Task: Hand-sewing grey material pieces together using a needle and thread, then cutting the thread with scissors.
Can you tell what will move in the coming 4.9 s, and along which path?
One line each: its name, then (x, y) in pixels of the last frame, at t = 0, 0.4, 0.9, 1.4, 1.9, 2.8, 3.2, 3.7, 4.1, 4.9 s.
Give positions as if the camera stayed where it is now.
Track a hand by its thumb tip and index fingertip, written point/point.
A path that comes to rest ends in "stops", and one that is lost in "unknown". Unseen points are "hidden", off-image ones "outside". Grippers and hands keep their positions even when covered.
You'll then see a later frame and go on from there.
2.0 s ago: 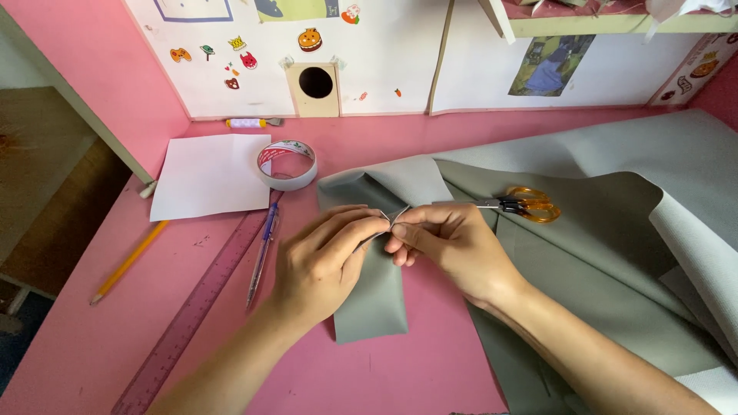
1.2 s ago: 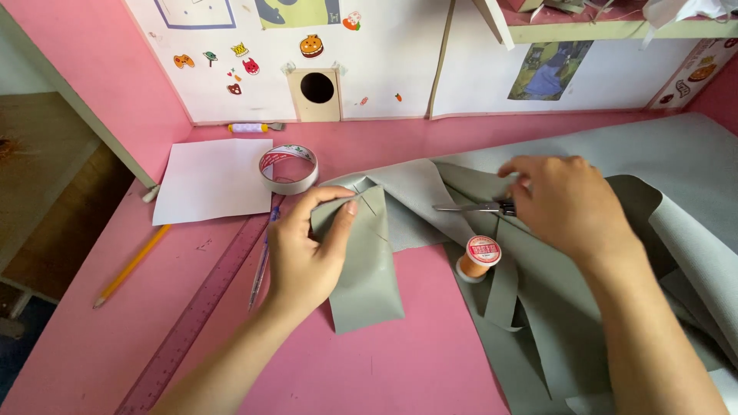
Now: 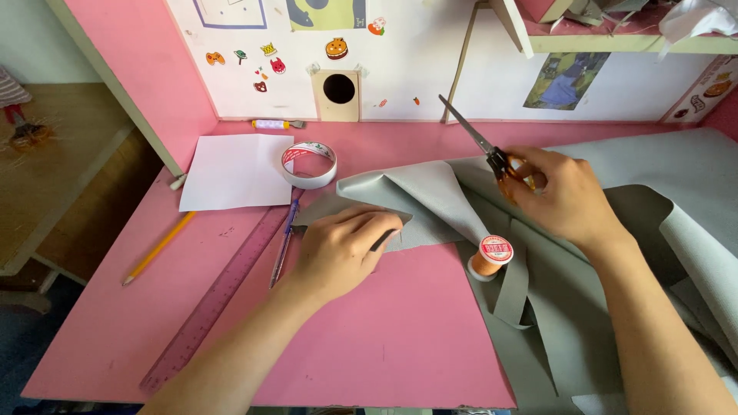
small folded grey fabric piece: (346, 213) (373, 230) (381, 235) (382, 240) (379, 243) (377, 245) (380, 248) (380, 251) stops
orange-handled scissors: (496, 159) (461, 180) (424, 201) (428, 198) (425, 201) (423, 203) (432, 197) (434, 198) (432, 201) (439, 198)
sewing needle with thread: (401, 234) (394, 228) hidden hidden hidden hidden hidden hidden hidden (397, 217)
left hand: (387, 217)/(393, 229) (384, 221)/(380, 222) (407, 231)/(404, 226) (427, 250)/(408, 225) (424, 256)/(406, 228) (420, 250)/(403, 230) (416, 246)/(405, 230) (408, 241)/(406, 233) (414, 247)/(403, 230) (409, 240)/(409, 226)
right hand: (512, 187)/(504, 170) (480, 202)/(463, 170) (435, 229)/(427, 194) (429, 230)/(429, 193) (427, 236)/(428, 196) (424, 236)/(425, 201) (424, 238)/(433, 199) (432, 240)/(435, 201) (422, 244)/(432, 199) (428, 241)/(439, 197)

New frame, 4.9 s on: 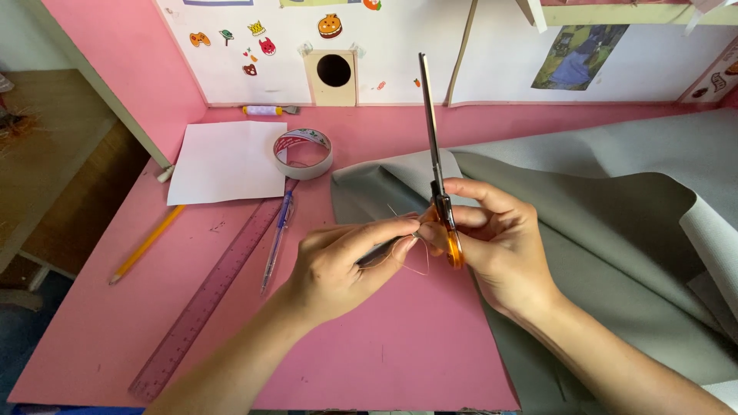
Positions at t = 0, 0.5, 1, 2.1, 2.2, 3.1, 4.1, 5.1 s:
small folded grey fabric piece: (377, 252) (372, 234) (368, 214) (369, 221) (369, 223) (366, 226) (365, 227) (333, 201)
orange-handled scissors: (441, 194) (444, 190) (483, 205) (495, 223) (492, 228) (484, 226) (477, 232) (442, 239)
sewing needle with thread: (394, 213) (407, 199) (369, 180) (390, 179) (394, 182) (374, 173) (386, 177) (330, 157)
left hand: (408, 237)/(408, 224) (406, 233)/(395, 217) (370, 208)/(370, 199) (366, 206)/(372, 210) (372, 207)/(376, 212) (361, 199)/(361, 199) (364, 201)/(358, 200) (313, 178)/(328, 193)
right hand: (429, 238)/(441, 190) (434, 230)/(443, 184) (494, 246)/(467, 197) (512, 258)/(472, 216) (511, 259)/(469, 222) (495, 257)/(457, 222) (497, 259)/(453, 226) (468, 262)/(419, 242)

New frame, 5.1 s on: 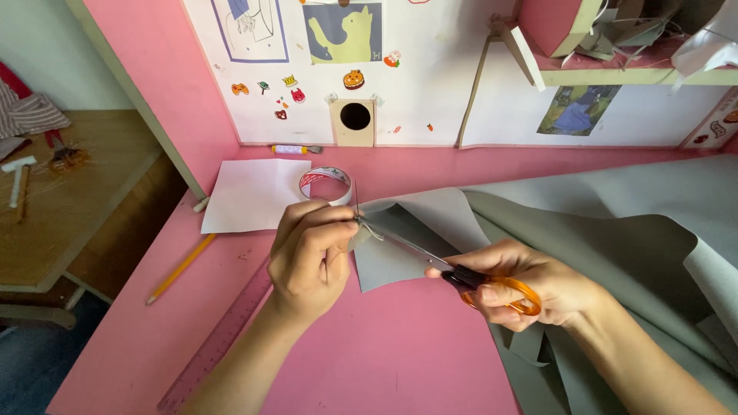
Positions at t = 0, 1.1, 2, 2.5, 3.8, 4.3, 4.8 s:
small folded grey fabric piece: (357, 236) (381, 255) (346, 244) (370, 254) (370, 254) (373, 267) (378, 281)
orange-handled scissors: (454, 273) (490, 268) (443, 282) (475, 271) (481, 234) (505, 206) (540, 220)
sewing needle with thread: (356, 198) (390, 215) (342, 202) (379, 206) (407, 158) (449, 130) (442, 211)
left hand: (341, 216)/(353, 229) (372, 234)/(380, 243) (315, 216)/(334, 231) (356, 226)/(365, 234) (367, 215)/(361, 197) (376, 221)/(370, 193) (381, 227)/(382, 215)
right hand: (479, 295)/(433, 275) (507, 288)/(463, 260) (475, 303)/(419, 283) (487, 298)/(447, 255) (487, 258)/(454, 224) (507, 230)/(484, 195) (567, 243)/(552, 234)

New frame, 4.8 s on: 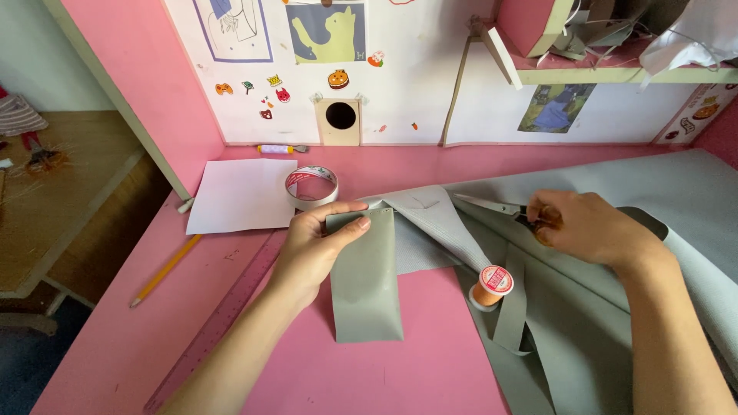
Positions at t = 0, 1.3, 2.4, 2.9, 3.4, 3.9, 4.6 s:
small folded grey fabric piece: (366, 274) (403, 353) (401, 323) (403, 317) (403, 316) (400, 321) (406, 329)
orange-handled scissors: (521, 212) (539, 225) stops
sewing needle with thread: (427, 205) hidden (466, 231) (433, 259) (428, 260) stops
left hand: (367, 221)/(368, 210) (420, 309)/(428, 276) (402, 262)/(421, 274) (410, 259)/(417, 275) (410, 258)/(417, 274) stops
right hand: (548, 234)/(533, 226) (444, 242)/(436, 222) (489, 196)/(478, 186) (437, 251)/(433, 240) (435, 252)/(435, 245) (431, 250)/(427, 250) (426, 252)/(426, 260)

